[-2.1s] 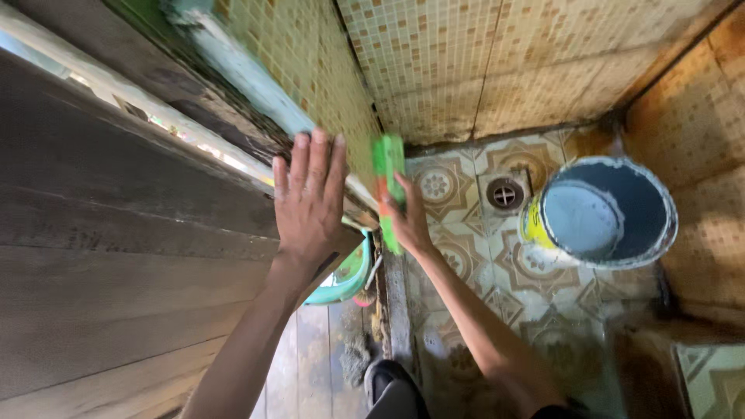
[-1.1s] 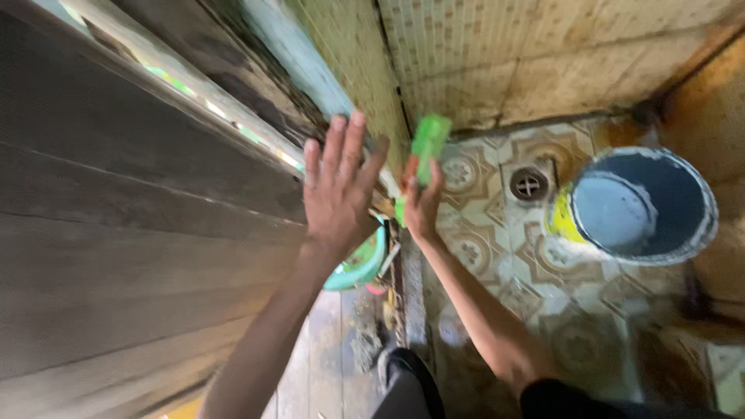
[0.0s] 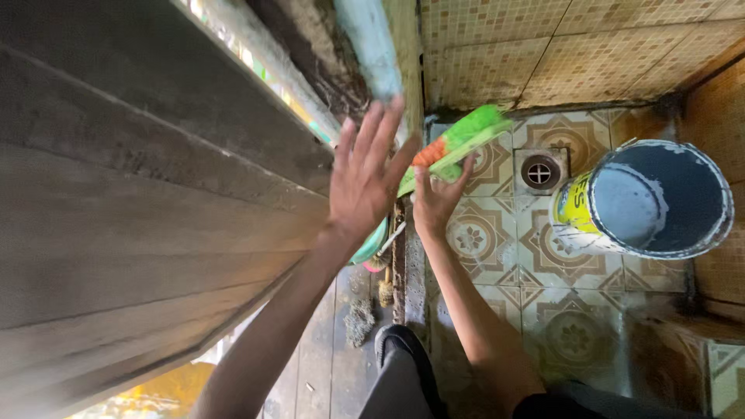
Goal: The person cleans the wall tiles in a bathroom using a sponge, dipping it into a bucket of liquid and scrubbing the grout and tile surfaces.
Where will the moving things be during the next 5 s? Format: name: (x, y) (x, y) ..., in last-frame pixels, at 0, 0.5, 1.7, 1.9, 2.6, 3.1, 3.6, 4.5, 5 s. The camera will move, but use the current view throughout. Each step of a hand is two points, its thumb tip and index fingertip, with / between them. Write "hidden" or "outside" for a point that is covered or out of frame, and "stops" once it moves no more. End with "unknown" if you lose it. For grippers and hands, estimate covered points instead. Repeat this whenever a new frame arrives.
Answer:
green and orange scrub brush: (451, 150) (412, 173) (422, 180) (418, 180) (415, 168) (408, 106) (417, 176) (422, 136) (404, 35)
left hand: (390, 156)/(408, 131) (407, 192)/(386, 176) (411, 195)/(398, 172) (410, 205)/(399, 181) (402, 191)/(397, 179) (383, 150)/(373, 125) (401, 196)/(395, 186) (407, 164)/(391, 143) (384, 81)/(364, 66)
right hand: (417, 167)/(473, 146) (404, 191)/(434, 164) (412, 192)/(436, 167) (413, 204)/(429, 181) (410, 194)/(427, 178) (395, 154)/(429, 125) (406, 200)/(429, 188) (418, 167)/(457, 129) (394, 95)/(461, 16)

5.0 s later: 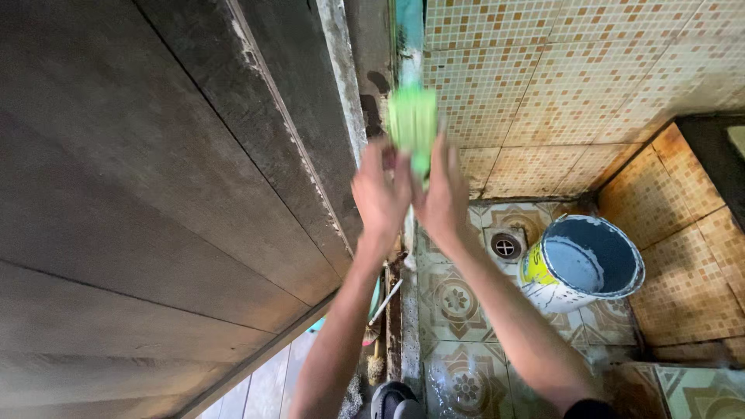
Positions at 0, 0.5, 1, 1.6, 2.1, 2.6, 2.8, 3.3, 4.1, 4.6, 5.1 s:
green and orange scrub brush: (414, 130) (414, 184) (422, 121) (422, 84) (418, 246) (482, 212) (563, 228) (599, 264) (613, 279) (606, 293) (615, 294)
plastic bucket with yellow label: (581, 262) (581, 262) (581, 262) (581, 262) (581, 262) (581, 262) (581, 262) (589, 266) (635, 257) (661, 246) (640, 234)
left hand: (405, 152)/(393, 145) (410, 197)/(401, 196) (408, 140)/(400, 144) (412, 112)/(398, 112) (413, 253)/(405, 242) (474, 224)/(469, 217) (540, 257)/(541, 230) (552, 278)/(540, 253) (554, 276)/(566, 241) (553, 277)/(576, 243) (556, 273)/(551, 246)
right hand: (406, 163)/(444, 122) (412, 213)/(442, 176) (409, 159)/(452, 117) (414, 132)/(458, 86) (418, 252)/(431, 236) (473, 248)/(493, 217) (571, 253)/(574, 230) (600, 281)/(595, 277) (599, 288)/(584, 261) (587, 298)/(579, 270) (615, 294)/(603, 282)

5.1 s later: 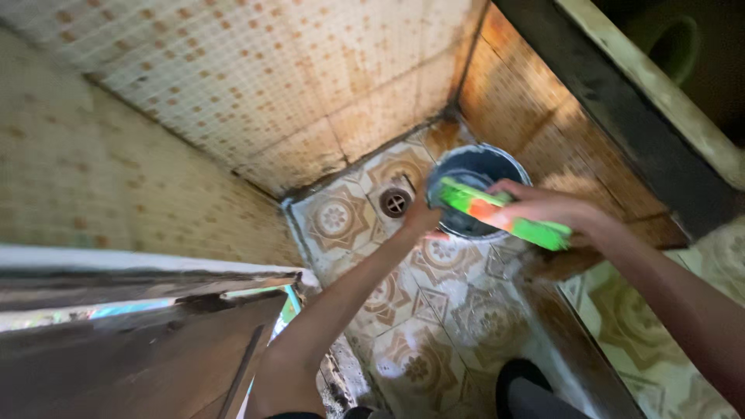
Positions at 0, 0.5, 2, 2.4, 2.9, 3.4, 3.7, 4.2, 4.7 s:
green and orange scrub brush: (498, 215) (423, 100) (265, 38) outside outside (191, 71) outside (194, 24) (233, 74)
left hand: (445, 208)/(433, 177) (348, 105)/(351, 103) (187, 47)/(199, 70) outside (89, 4)/(104, 58) (127, 111)/(145, 101) outside (131, 17)/(147, 24) (180, 87)/(189, 84)
right hand: (496, 221)/(487, 203) (427, 121)/(427, 65) (285, 95)/(306, 73) outside outside (166, 55)/(170, 45) outside outside/(194, 7) (224, 51)/(228, 51)

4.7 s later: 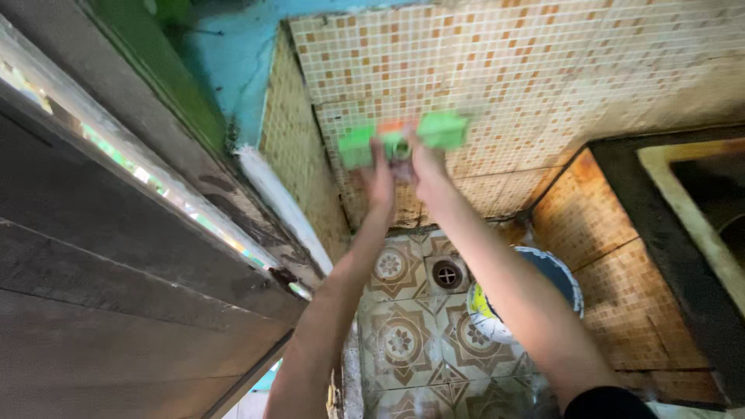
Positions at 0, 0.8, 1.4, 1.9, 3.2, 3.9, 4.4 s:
green and orange scrub brush: (403, 139) (430, 155) (443, 163) (455, 116) (396, 168) (405, 175) (397, 189)
left hand: (373, 135)/(367, 133) (407, 150)/(400, 157) (418, 161)/(417, 163) (428, 119)/(423, 119) (375, 159)/(378, 157) (387, 170)/(391, 186) (386, 190)/(365, 194)
right hand: (409, 125)/(406, 126) (436, 140)/(432, 142) (450, 152)/(444, 152) (466, 106)/(461, 106) (404, 156)/(402, 160) (411, 167)/(405, 170) (409, 188)/(402, 190)

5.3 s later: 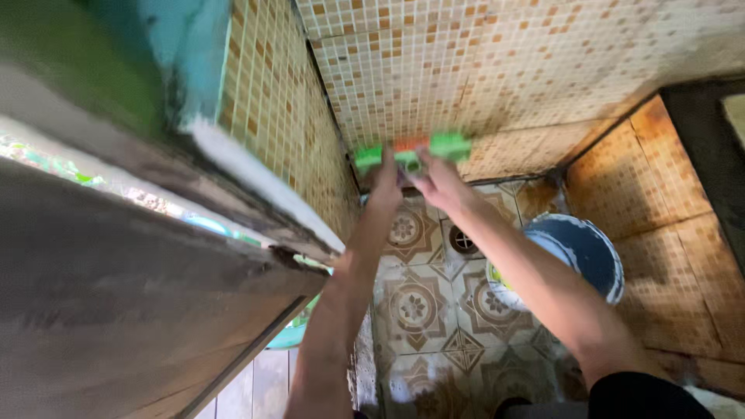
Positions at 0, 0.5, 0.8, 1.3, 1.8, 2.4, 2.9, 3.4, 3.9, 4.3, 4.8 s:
green and orange scrub brush: (412, 154) (420, 154) (413, 190) (417, 191) (451, 127) (488, 108) (474, 182) (501, 141) (535, 66) (482, 171) outside
left hand: (388, 146)/(401, 158) (405, 151)/(404, 151) (398, 189)/(403, 197) (403, 187)/(405, 200) (431, 117)/(430, 127) (470, 107)/(438, 105) (461, 182)/(457, 182) (478, 134)/(480, 139) (513, 68)/(467, 62) (465, 169)/(452, 171) outside
right hand: (421, 152)/(412, 156) (430, 147)/(420, 146) (421, 184)/(417, 186) (424, 179)/(415, 188) (464, 118)/(452, 124) (502, 95)/(487, 97) (486, 175)/(479, 177) (516, 128)/(504, 133) (553, 52)/(536, 54) (492, 160)/(481, 163) outside

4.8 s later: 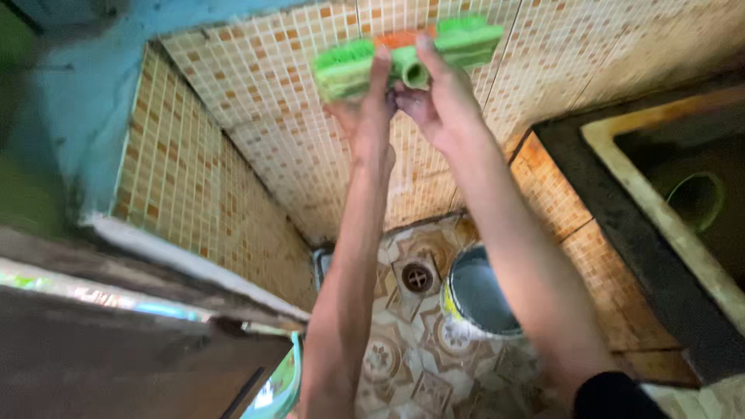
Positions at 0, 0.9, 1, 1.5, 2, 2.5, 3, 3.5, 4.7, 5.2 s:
green and orange scrub brush: (407, 58) (513, 287) (497, 311) (495, 300) (503, 301) (534, 280) (493, 131) (451, 166) (459, 120) (444, 161)
plastic bucket with yellow label: (483, 293) (484, 289) (491, 293) (501, 295) (515, 297) (440, 317) (379, 332) stops
left hand: (385, 64)/(354, 64) (457, 306)/(438, 285) (458, 309)/(447, 282) (451, 303)/(448, 267) (462, 292)/(464, 257) (401, 294)/(411, 278) (421, 229)/(415, 227) (409, 158)/(424, 165) (369, 126)/(384, 86) (381, 122)/(379, 94)
right hand: (423, 34)/(403, 50) (508, 299)/(501, 278) (499, 318)/(486, 298) (501, 298)/(487, 285) (496, 317)/(491, 296) (544, 286)/(528, 279) (504, 115)/(490, 126) (464, 146)/(445, 157) (432, 150)/(463, 108) (425, 180)/(449, 145)

